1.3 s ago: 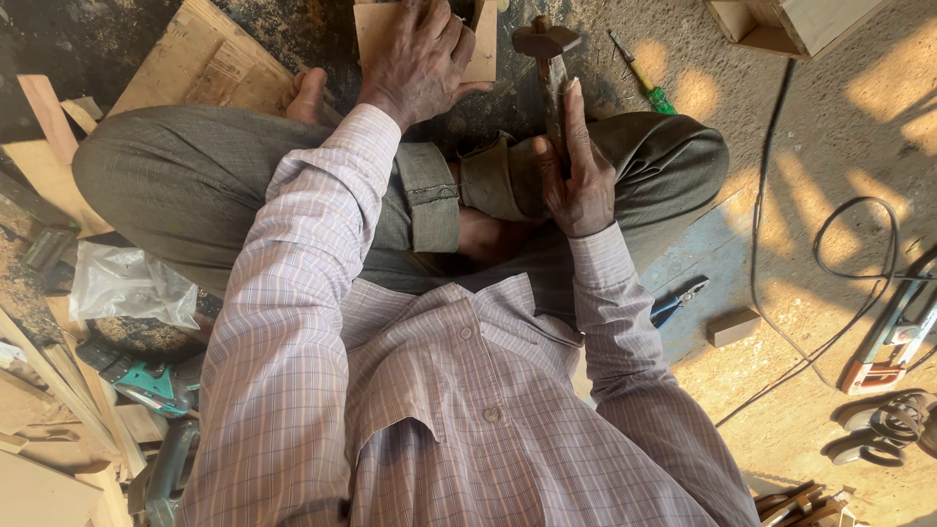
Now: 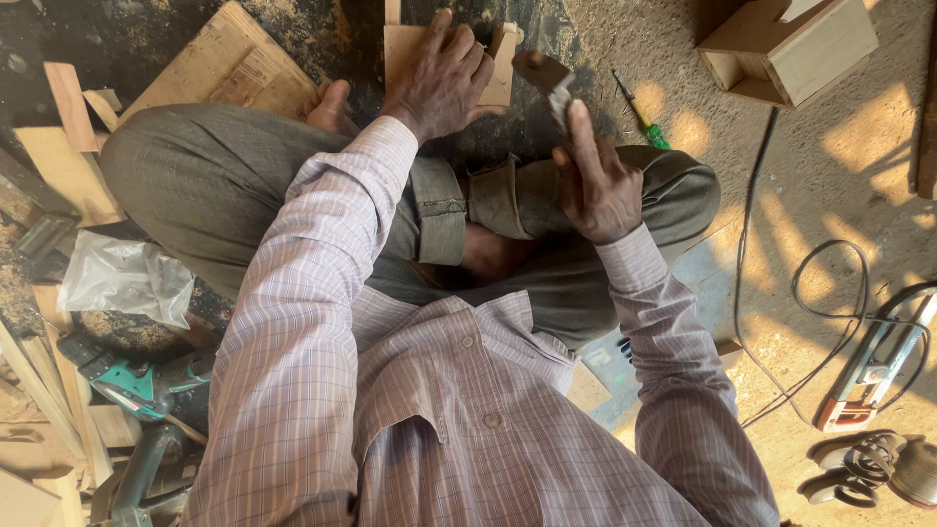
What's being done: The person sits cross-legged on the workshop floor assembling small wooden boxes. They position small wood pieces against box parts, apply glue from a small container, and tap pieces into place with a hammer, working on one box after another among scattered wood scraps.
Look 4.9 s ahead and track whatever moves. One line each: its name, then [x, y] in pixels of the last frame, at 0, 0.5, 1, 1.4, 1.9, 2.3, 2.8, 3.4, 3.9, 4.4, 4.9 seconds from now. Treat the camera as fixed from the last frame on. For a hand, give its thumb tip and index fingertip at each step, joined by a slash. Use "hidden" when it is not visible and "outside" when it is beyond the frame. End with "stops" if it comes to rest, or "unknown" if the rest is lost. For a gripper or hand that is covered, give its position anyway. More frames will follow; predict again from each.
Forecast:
hammer with wooden handle: [556, 97] [551, 109] [559, 99] [600, 123] [532, 104] [574, 101] [605, 111] [600, 100] [627, 97] [615, 88] [604, 86]
partly assembled notched wooden box: [444, 62] [444, 62] [446, 61] [448, 60] [445, 62] [446, 59] [437, 61] [435, 58] [427, 46] [417, 39] [417, 39]
left hand: [500, 111]/[480, 49] [500, 107]/[475, 47] [502, 106]/[479, 49] [505, 111]/[478, 51] [503, 105]/[471, 47] [502, 107]/[477, 47] [501, 116]/[462, 56] [492, 117]/[473, 51] [466, 106]/[457, 57] [147, 237]/[140, 237] [164, 259]/[142, 245]
right hand: [561, 143]/[582, 101] [563, 158]/[572, 112] [565, 150]/[584, 105] [583, 160]/[623, 126] [548, 161]/[552, 113] [572, 153]/[601, 115] [585, 162]/[632, 118] [581, 153]/[627, 108] [596, 143]/[652, 103] [581, 139]/[638, 93] [569, 138]/[633, 93]

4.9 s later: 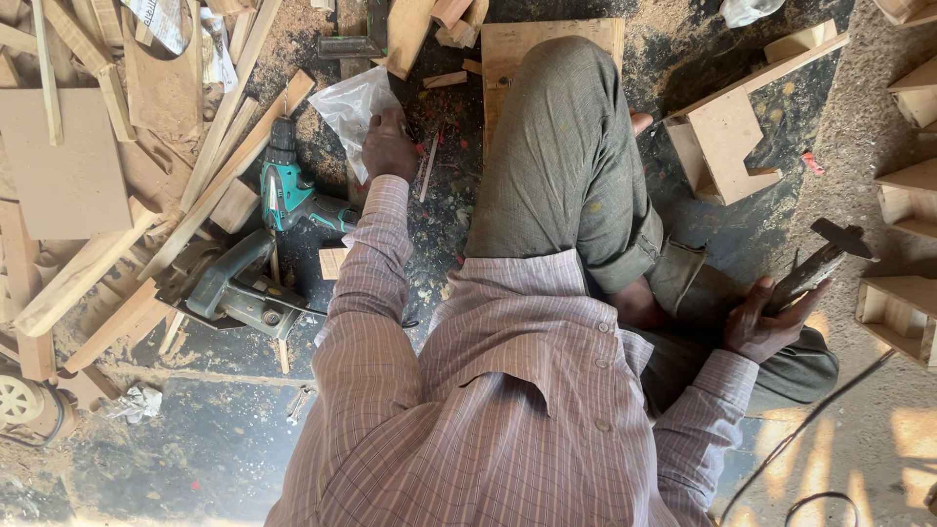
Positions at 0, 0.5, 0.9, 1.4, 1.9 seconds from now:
left hand: [399, 134]/[397, 114] [410, 134]/[399, 129] [431, 115]/[396, 107] [544, 59]/[542, 48] [757, 182]/[769, 177]

